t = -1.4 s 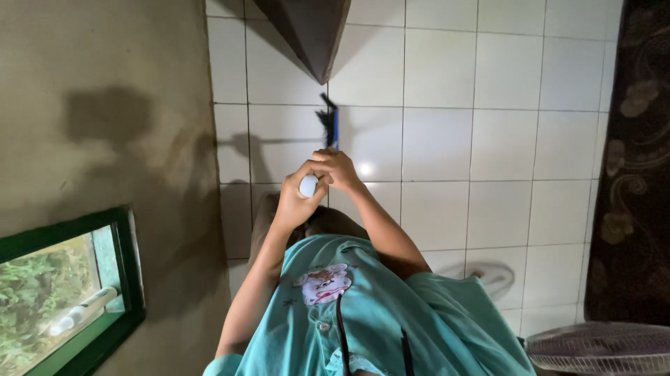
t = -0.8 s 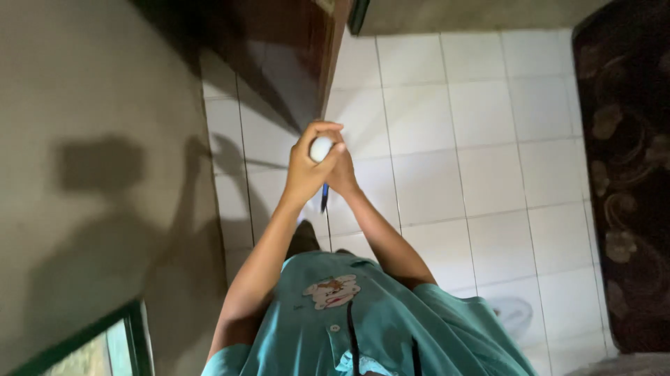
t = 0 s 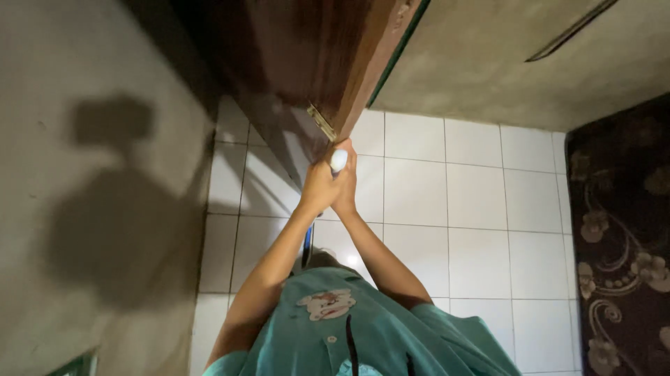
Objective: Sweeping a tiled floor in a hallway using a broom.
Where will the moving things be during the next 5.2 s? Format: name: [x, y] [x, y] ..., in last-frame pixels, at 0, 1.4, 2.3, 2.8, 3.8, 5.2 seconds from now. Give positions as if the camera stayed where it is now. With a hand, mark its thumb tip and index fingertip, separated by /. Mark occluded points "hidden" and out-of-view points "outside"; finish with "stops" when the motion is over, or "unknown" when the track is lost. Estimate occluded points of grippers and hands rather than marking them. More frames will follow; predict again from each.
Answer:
blue broom with white handle: [325, 196] [198, 240] [245, 204] [245, 165] [275, 112] [292, 113]
glossy dark brown door: [288, 68] [123, 73] stops
left hand: [348, 163]/[343, 139] [159, 229]/[149, 218] [254, 218]/[251, 209] [255, 195]/[251, 188] [258, 121]/[248, 98] [266, 110]/[276, 108]
right hand: [331, 161]/[327, 151] [193, 245]/[180, 225] [241, 208]/[248, 204] [244, 178]/[249, 173] [264, 128]/[270, 119] [276, 119]/[283, 127]

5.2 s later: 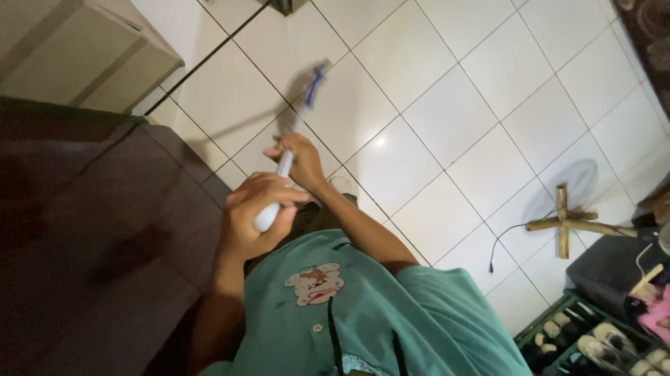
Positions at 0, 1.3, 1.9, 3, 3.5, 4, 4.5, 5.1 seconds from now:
blue broom with white handle: [290, 151] [271, 152] [225, 13] outside [245, 188] [228, 76] [202, 20] [244, 127]
left hand: [292, 205]/[300, 196] [286, 181]/[290, 173] [270, 47]/[265, 42] outside [237, 147]/[221, 143] [262, 48]/[248, 38] [214, 27]/[192, 4] [256, 98]/[244, 93]
right hand: [266, 153]/[279, 153] [258, 159]/[269, 158] [229, 46]/[230, 33] [215, 34]/[208, 21] [262, 186]/[259, 199] [240, 81]/[237, 88] [233, 62]/[227, 56] [271, 146]/[265, 134]

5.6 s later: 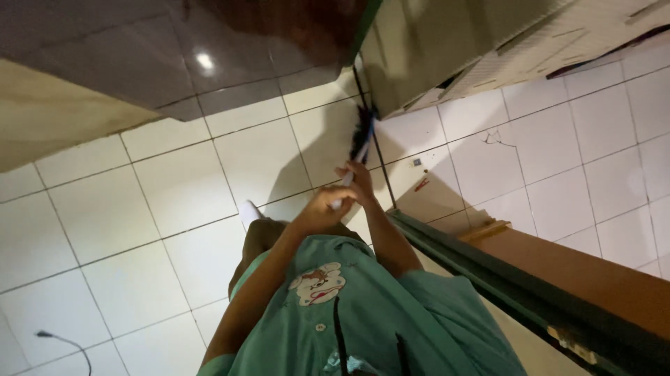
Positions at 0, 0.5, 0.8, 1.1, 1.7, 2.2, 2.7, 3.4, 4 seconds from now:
blue broom with white handle: [353, 170] [352, 158] [350, 119] [354, 119] [347, 98] [354, 50] [366, 100] [373, 66] [375, 114]
left hand: [351, 204]/[359, 198] [365, 188]/[380, 184] [369, 164]/[377, 160] [364, 148]/[370, 143] [356, 109]/[366, 103] [366, 57]/[372, 44] [367, 86]/[376, 78] [387, 79]/[393, 67] [370, 84]/[381, 76]
right hand: [350, 163]/[349, 164] [338, 159]/[342, 160] [346, 122]/[344, 119] [341, 118]/[345, 116] [333, 102]/[335, 101] [339, 71]/[341, 69] [352, 115]/[356, 109] [349, 72]/[351, 66] [356, 124]/[358, 119]

